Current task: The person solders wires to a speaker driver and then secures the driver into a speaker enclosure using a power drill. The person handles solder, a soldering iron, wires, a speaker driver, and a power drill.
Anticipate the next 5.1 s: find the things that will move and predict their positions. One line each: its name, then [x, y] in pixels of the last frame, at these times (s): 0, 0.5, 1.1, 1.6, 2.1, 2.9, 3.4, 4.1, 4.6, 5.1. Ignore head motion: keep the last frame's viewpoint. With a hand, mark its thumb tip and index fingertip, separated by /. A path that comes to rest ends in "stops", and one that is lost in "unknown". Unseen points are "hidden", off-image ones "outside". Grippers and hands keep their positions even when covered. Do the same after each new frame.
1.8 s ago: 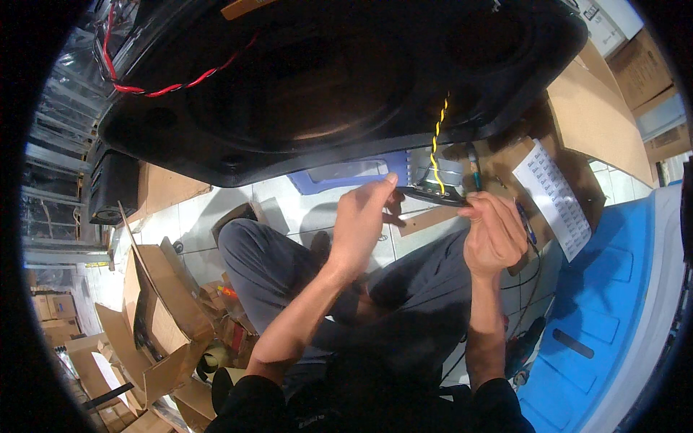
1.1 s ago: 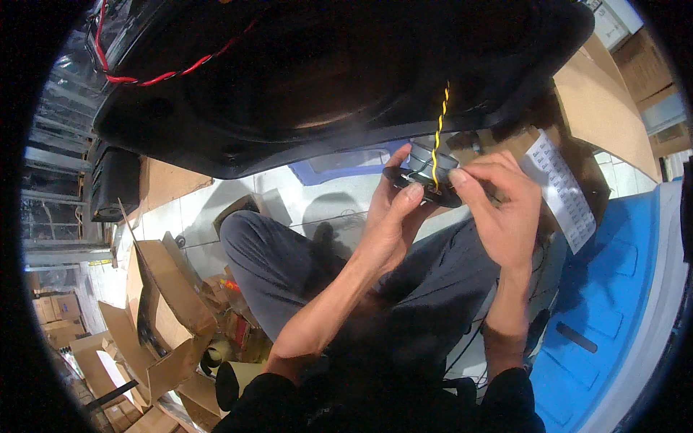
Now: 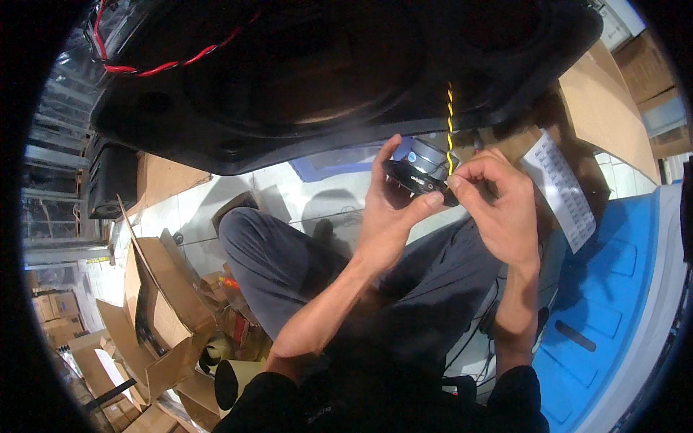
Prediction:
small round speaker driver: [423, 173] [423, 172] [467, 134] [460, 107] [461, 100] [457, 94] hidden hidden [479, 98] [466, 90]
yellow and black twisted wire: [450, 130] [455, 128] [478, 87] [478, 87] hidden hidden hidden hidden hidden hidden
left hand: [443, 199]/[400, 138] [450, 206]/[397, 137] [463, 116]/[475, 121] [476, 101]/[475, 105] [436, 110]/[385, 77] [440, 107]/[390, 87] [466, 110]/[429, 103] [454, 89]/[454, 91] [463, 109]/[429, 91] [460, 115]/[417, 98]
right hand: [455, 184]/[460, 181] [454, 180]/[459, 177] [498, 153]/[504, 127] [488, 119]/[489, 105] [488, 101]/[490, 91] [485, 118]/[491, 116] [409, 244]/[412, 236] [267, 286]/[270, 278] [259, 275]/[262, 269] [250, 287]/[254, 282]

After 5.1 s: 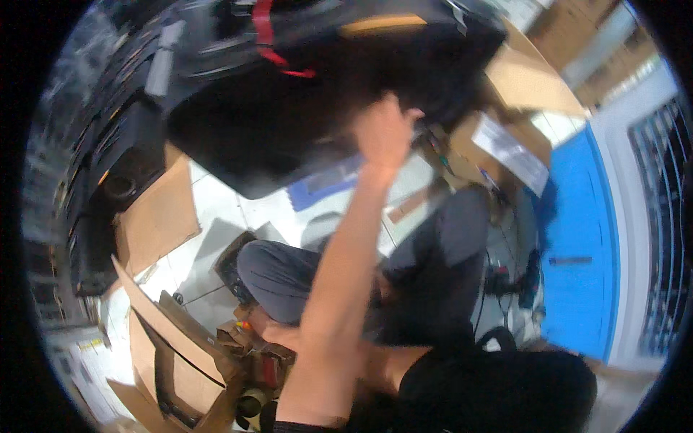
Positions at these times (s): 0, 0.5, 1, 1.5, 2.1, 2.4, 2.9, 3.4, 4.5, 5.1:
small round speaker driver: [423, 97] [412, 95] [404, 94] [401, 92] [409, 97] stops
left hand: [423, 116]/[389, 112] [405, 110]/[358, 96] [400, 106]/[354, 94] [397, 105]/[349, 89] [401, 110]/[363, 108] [401, 111]/[363, 103] [405, 109]/[363, 104] [402, 109]/[364, 103] [400, 104]/[354, 95] [404, 112]/[369, 100]
right hand: [270, 322]/[271, 317] [495, 233]/[493, 227] [534, 221]/[531, 227] [533, 222]/[531, 227] [538, 240]/[535, 240] [537, 284]/[532, 280] [495, 326]/[499, 328] [434, 95]/[445, 93] [436, 94]/[437, 95] [437, 93]/[441, 91]

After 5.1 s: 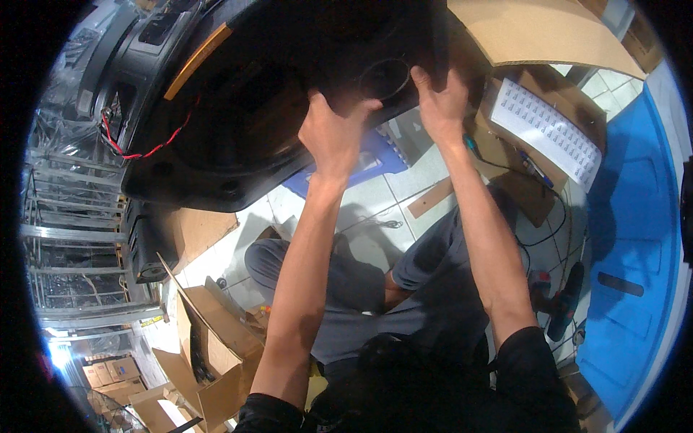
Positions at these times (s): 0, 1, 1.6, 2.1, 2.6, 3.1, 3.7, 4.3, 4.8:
small round speaker driver: [384, 78] [350, 68] [380, 73] [393, 74] [396, 78] [393, 79] [376, 79] [374, 77] [380, 76]
teal cordless drill: [560, 302] [560, 302] [562, 299] [577, 305] [497, 201] [497, 202] [481, 229] [469, 242] [429, 238]
small black screw: hidden hidden hidden hidden [416, 66] [418, 66] [414, 77] [398, 89] [354, 84]
left hand: [376, 99]/[332, 95] [362, 93]/[313, 94] [377, 97]/[326, 96] [380, 99]/[331, 96] [381, 100]/[337, 98] [380, 99]/[332, 95] [366, 93]/[321, 94] [353, 86]/[315, 90] [352, 85]/[322, 93]
right hand: [410, 67]/[429, 61] [575, 333]/[582, 327] [545, 307]/[552, 295] [553, 314]/[563, 299] [484, 224]/[502, 194] [492, 223]/[497, 186] [487, 239]/[497, 201] [475, 249]/[480, 214] [452, 241]/[457, 208]

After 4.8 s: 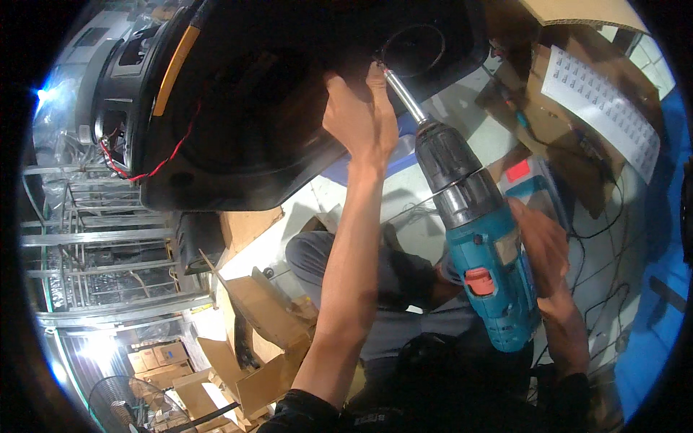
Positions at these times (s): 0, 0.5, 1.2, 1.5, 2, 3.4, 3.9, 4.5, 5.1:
teal cordless drill: [479, 238] [489, 238] [487, 224] [490, 225] [502, 218] [533, 273] [521, 281] stops
small black screw: [378, 61] [386, 57] [385, 55] [388, 54] [392, 48] hidden hidden hidden hidden
left hand: [378, 62]/[347, 75] [382, 66]/[345, 71] [393, 63]/[337, 74] [385, 65]/[355, 79] [388, 66]/[357, 70] [312, 287]/[312, 284] [351, 278]/[353, 275] stops
right hand: [504, 243]/[510, 207] [505, 244]/[514, 204] [500, 233]/[511, 185] [493, 239]/[508, 186] [481, 249]/[504, 187] [541, 273]/[542, 256] [542, 284]/[539, 264] [535, 281]/[535, 259] [535, 279]/[537, 257]

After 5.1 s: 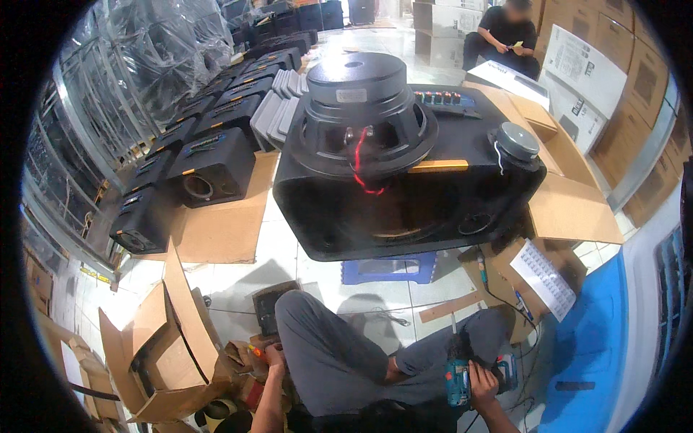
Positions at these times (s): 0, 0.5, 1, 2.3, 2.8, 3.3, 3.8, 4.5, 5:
teal cordless drill: [461, 371] [462, 373] [458, 374] [465, 409] [467, 407] [468, 408] [503, 373] [500, 356] [499, 314]
small black screw: hidden hidden hidden [415, 321] [418, 323] [425, 320] [483, 270] [495, 245] [486, 218]
left hand: [281, 345]/[284, 344] [280, 346]/[287, 346] [275, 344]/[281, 342] [409, 312]/[415, 311] [412, 312]/[418, 312] [417, 314]/[421, 312] [478, 265]/[482, 265] [491, 243]/[496, 247] [485, 219]/[489, 221]
right hand: [468, 377]/[473, 362] [469, 376]/[474, 362] [471, 376]/[471, 363] [443, 429]/[460, 408] [444, 429]/[465, 411] [444, 419]/[459, 402] [510, 369]/[485, 366] [492, 359]/[491, 348] [494, 323]/[499, 306]

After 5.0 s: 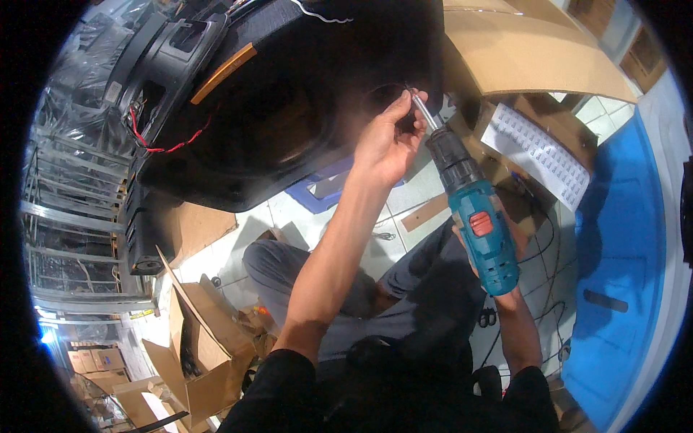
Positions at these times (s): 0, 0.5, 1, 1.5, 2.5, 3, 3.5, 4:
teal cordless drill: [478, 214] [474, 210] [472, 208] [472, 207] [464, 199] [473, 208] [481, 270] [483, 276]
left hand: [404, 92]/[415, 93] [399, 94]/[408, 99] [379, 49]/[373, 76] [385, 58]/[376, 79] [388, 58]/[376, 80] [373, 61]/[375, 79] [387, 167]/[399, 162] [388, 152]/[400, 153]
right hand: [474, 227]/[475, 202] [462, 224]/[472, 198] [453, 222]/[476, 197] [455, 225]/[469, 203] [457, 213]/[470, 186] [477, 219]/[487, 190] [472, 278]/[472, 258] [470, 289]/[473, 270]

